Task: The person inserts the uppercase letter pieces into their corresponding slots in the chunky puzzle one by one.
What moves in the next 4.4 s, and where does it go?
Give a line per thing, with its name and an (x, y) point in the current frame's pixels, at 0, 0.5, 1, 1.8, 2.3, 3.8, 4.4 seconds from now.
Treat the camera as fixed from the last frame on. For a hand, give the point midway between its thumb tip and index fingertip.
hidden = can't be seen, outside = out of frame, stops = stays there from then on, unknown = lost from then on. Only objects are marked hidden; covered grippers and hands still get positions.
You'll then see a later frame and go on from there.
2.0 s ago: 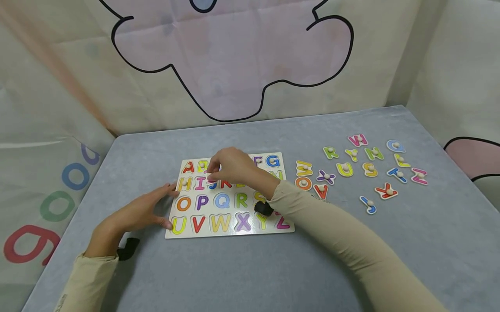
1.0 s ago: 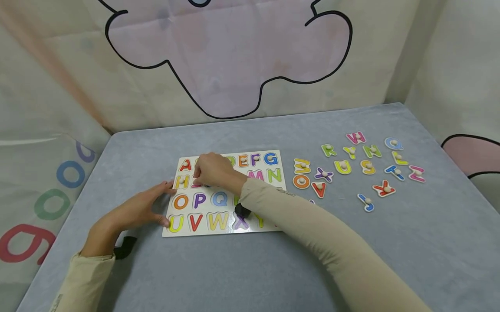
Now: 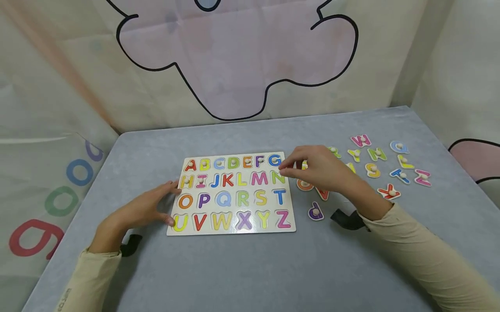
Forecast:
blue letter J piece: (370, 205) (370, 205) (370, 205) (368, 205) (362, 197) (255, 167) (211, 165)
right hand: (285, 172) (342, 140) (366, 145) (377, 207) (373, 200) (260, 170) (215, 165)

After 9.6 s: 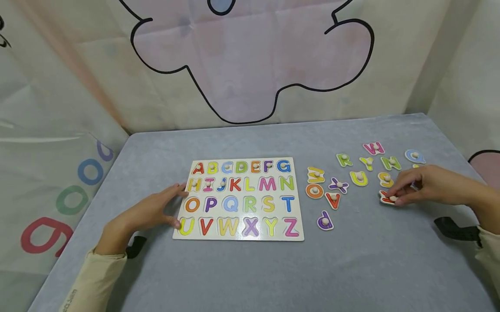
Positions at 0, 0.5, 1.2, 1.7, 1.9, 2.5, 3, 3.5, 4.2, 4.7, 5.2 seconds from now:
red letter K piece: (389, 198) (382, 200) (382, 199) (370, 192) (360, 187) (309, 184) (274, 171) (242, 177) (235, 185) stops
right hand: (398, 202) (389, 203) (388, 202) (376, 193) (366, 189) (310, 187) (274, 174) (242, 179) (233, 184) (234, 186) (273, 170)

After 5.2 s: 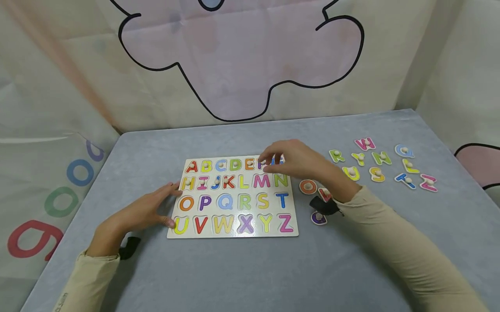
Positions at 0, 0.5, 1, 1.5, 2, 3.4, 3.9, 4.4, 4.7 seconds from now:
yellow-green letter L piece: (410, 166) (410, 166) (410, 166) (410, 165) (408, 165) (343, 148) (313, 149) (263, 154) (245, 166)
right hand: (266, 168) (354, 145) (415, 159) (414, 168) (412, 167) (348, 150) (318, 149) (267, 154) (247, 168)

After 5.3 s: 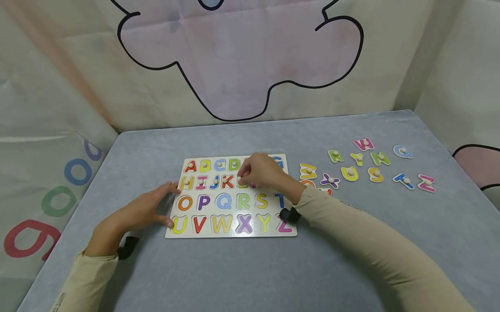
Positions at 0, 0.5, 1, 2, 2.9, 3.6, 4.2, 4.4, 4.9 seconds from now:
pink letter M piece: (363, 144) (363, 144) (363, 144) hidden (362, 144) (361, 145) (329, 142) (309, 155) (281, 191)
right hand: (242, 182) (242, 183) (242, 184) (324, 147) (372, 140) (371, 144) (336, 143) (317, 155) (288, 191)

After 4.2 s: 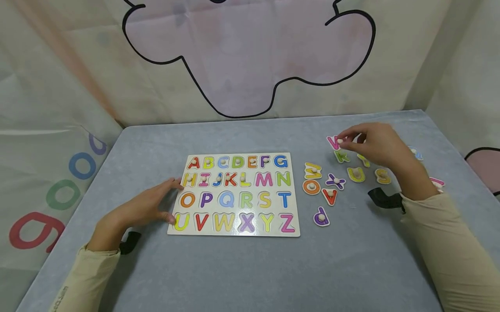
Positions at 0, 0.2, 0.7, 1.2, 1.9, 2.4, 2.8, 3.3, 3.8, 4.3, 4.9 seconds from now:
pink letter M piece: (336, 142) (315, 155) (285, 191) (285, 193) (286, 195) (286, 194) (279, 183) (263, 176) (263, 181) stops
right hand: (344, 143) (323, 155) (292, 191) (291, 195) (292, 195) (291, 195) (285, 186) (267, 175) (264, 180) stops

